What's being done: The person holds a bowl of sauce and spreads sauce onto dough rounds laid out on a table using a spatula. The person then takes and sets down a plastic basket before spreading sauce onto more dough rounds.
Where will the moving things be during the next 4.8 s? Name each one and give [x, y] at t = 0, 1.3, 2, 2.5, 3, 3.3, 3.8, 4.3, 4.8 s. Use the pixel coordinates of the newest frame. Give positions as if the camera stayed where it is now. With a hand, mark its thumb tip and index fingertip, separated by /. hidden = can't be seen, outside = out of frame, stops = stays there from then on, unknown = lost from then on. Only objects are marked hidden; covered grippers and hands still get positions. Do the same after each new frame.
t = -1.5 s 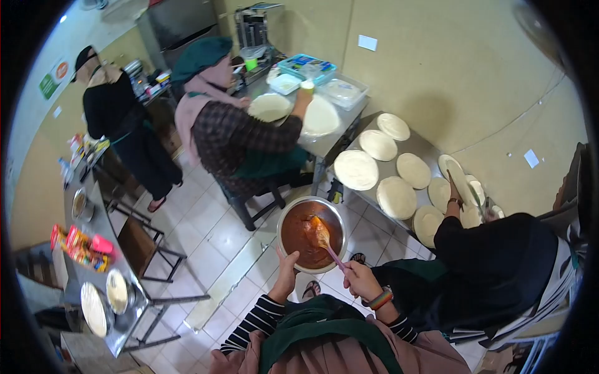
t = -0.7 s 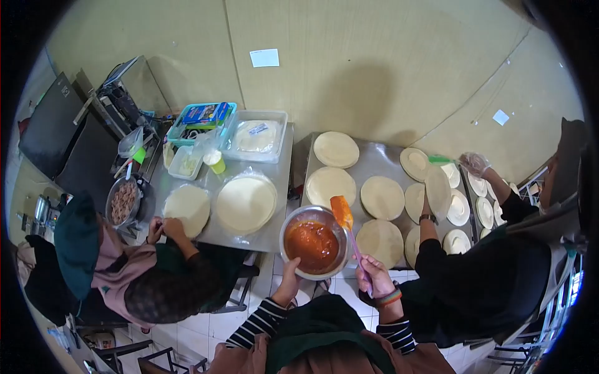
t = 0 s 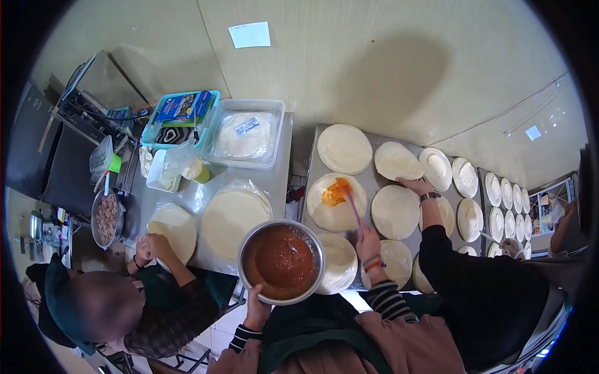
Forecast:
metal bowl of red sauce: [282, 262] [267, 258] [266, 254] [273, 247] [293, 243] [308, 226] [320, 227] [282, 259] [276, 264]
pink spatula: [354, 208] [347, 231] [335, 218] [362, 231] [369, 210] [353, 237] [360, 245] [354, 213] [327, 217]
left hand: [259, 286]/[263, 273] [240, 279]/[251, 269] [241, 278]/[250, 265] [248, 271]/[256, 260] [273, 265]/[280, 256] [293, 248]/[280, 233] [301, 246]/[302, 233] [260, 280]/[268, 270] [252, 288]/[260, 276]
right hand: [360, 230]/[359, 218] [359, 256]/[359, 244] [352, 244]/[349, 232] [371, 253]/[370, 241] [379, 229]/[378, 218] [378, 261]/[372, 248] [379, 265]/[367, 264] [366, 239]/[366, 227] [346, 239]/[342, 226]

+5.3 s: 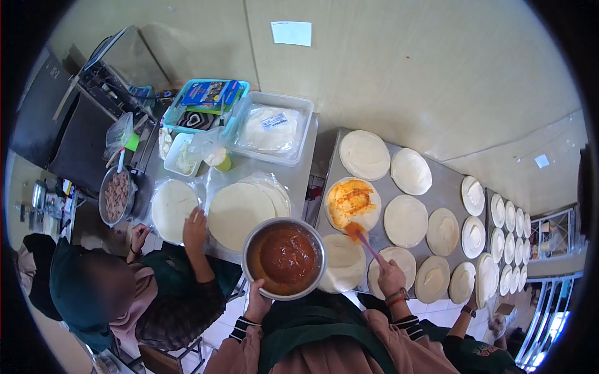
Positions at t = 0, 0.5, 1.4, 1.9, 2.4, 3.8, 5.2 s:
metal bowl of red sauce: [284, 259] [290, 249] [297, 247] [293, 243] [281, 243] [323, 224] [326, 213]
pink spatula: [367, 244] [383, 241] [372, 202] [377, 244] [359, 243] [349, 247] [369, 167]
left hand: [260, 279]/[269, 268] [266, 271]/[273, 260] [270, 267]/[279, 257] [265, 264]/[274, 253] [255, 265]/[263, 252] [305, 244]/[312, 237] [308, 234]/[313, 228]
right hand: [382, 268]/[380, 256] [386, 265]/[388, 252] [380, 225]/[380, 216] [375, 267]/[378, 258] [371, 267]/[370, 257] [363, 275]/[364, 262] [377, 189]/[376, 181]

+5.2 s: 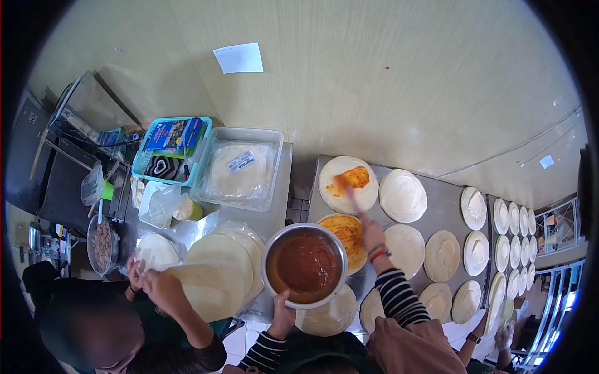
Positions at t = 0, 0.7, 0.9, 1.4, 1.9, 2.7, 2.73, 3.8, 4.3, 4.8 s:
pink spatula: [353, 199] [348, 185] [349, 222] [384, 226] [355, 199] [374, 232] [372, 236] [353, 232] [342, 196] [349, 196]
right hand: [364, 224]/[363, 214] [361, 207]/[360, 196] [366, 241]/[364, 231] [394, 251]/[393, 238] [372, 225]/[370, 212] [385, 254]/[384, 244] [384, 257]/[384, 246] [369, 254]/[367, 243] [356, 219]/[355, 207] [365, 219]/[362, 204]

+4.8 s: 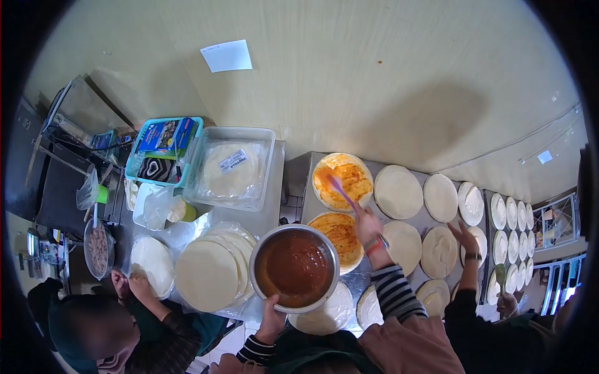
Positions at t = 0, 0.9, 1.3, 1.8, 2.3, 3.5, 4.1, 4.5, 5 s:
metal bowl of red sauce: [294, 268] [301, 276] [312, 303] [280, 324] [240, 336] [226, 340] [226, 342] [225, 338] [233, 343]
pink spatula: [343, 194] [337, 297] [339, 329] [350, 332] [325, 314] [306, 326] [330, 326] [318, 354] [350, 342]
left hand: [276, 296]/[284, 285] [282, 301]/[283, 283] [292, 325]/[274, 295] [266, 346]/[271, 333] [220, 357]/[227, 342] [206, 359]/[214, 345] [205, 360]/[215, 345] [204, 357]/[214, 342] [210, 361]/[222, 345]
right hand: [359, 217]/[357, 201] [356, 323]/[356, 310] [348, 348]/[341, 347] [357, 350]/[349, 346] [332, 337]/[335, 326] [320, 345]/[321, 337] [336, 351]/[339, 342] [326, 373]/[329, 365] [342, 360]/[348, 352]

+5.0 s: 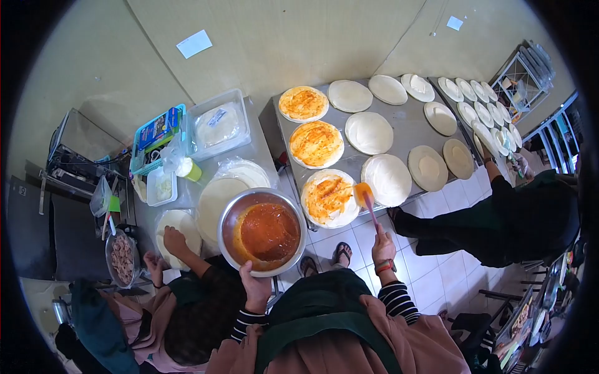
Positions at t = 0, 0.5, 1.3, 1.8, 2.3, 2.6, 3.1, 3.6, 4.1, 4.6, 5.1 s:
metal bowl of red sauce: [262, 232] [267, 228] [267, 229] [269, 227] [265, 226] [263, 226] [260, 227] [267, 223] [270, 218] [321, 193] [369, 172]
pink spatula: [372, 213] [343, 235] [338, 206] [364, 191] [362, 212] [328, 208] [362, 240] [368, 217] [342, 202] [350, 199] [406, 188]
right hand: [377, 237]/[377, 225] [364, 260]/[360, 248] [357, 233]/[351, 216] [376, 209]/[376, 202] [371, 237]/[371, 228] [345, 233]/[342, 223] [380, 261]/[378, 249] [378, 243]/[378, 230] [364, 227]/[359, 214] [373, 223]/[372, 212] [421, 205]/[413, 210]

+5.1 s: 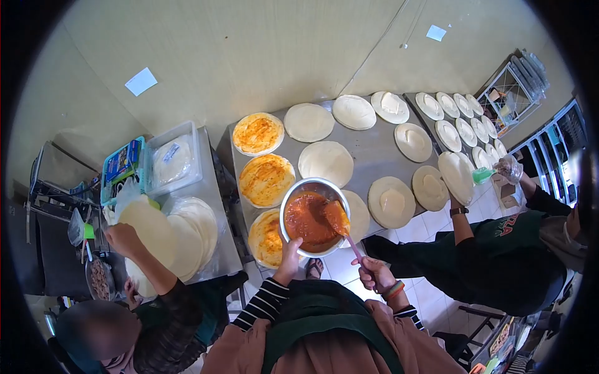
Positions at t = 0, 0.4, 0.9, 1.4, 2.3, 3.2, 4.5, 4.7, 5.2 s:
metal bowl of red sauce: [314, 217] [288, 225] [258, 233] [251, 232] [241, 230] [246, 227] [312, 219] [307, 215] [306, 218]
pink spatula: [350, 239] [357, 230] [328, 233] [334, 250] [328, 226] [340, 252] [369, 240] [367, 237] [363, 239]
left hand: [300, 241]/[292, 226] [272, 245]/[279, 237] [240, 257]/[247, 246] [229, 257]/[238, 242] [221, 256]/[231, 241] [231, 258]/[234, 246] [292, 245]/[298, 229] [287, 241]/[294, 226] [288, 246]/[295, 228]
right hand: [366, 259]/[355, 264] [363, 252]/[365, 241] [341, 256]/[341, 245] [344, 274]/[345, 264] [352, 236]/[351, 234] [354, 273]/[353, 265] [378, 261]/[380, 254] [377, 261]/[378, 254] [372, 261]/[374, 254]

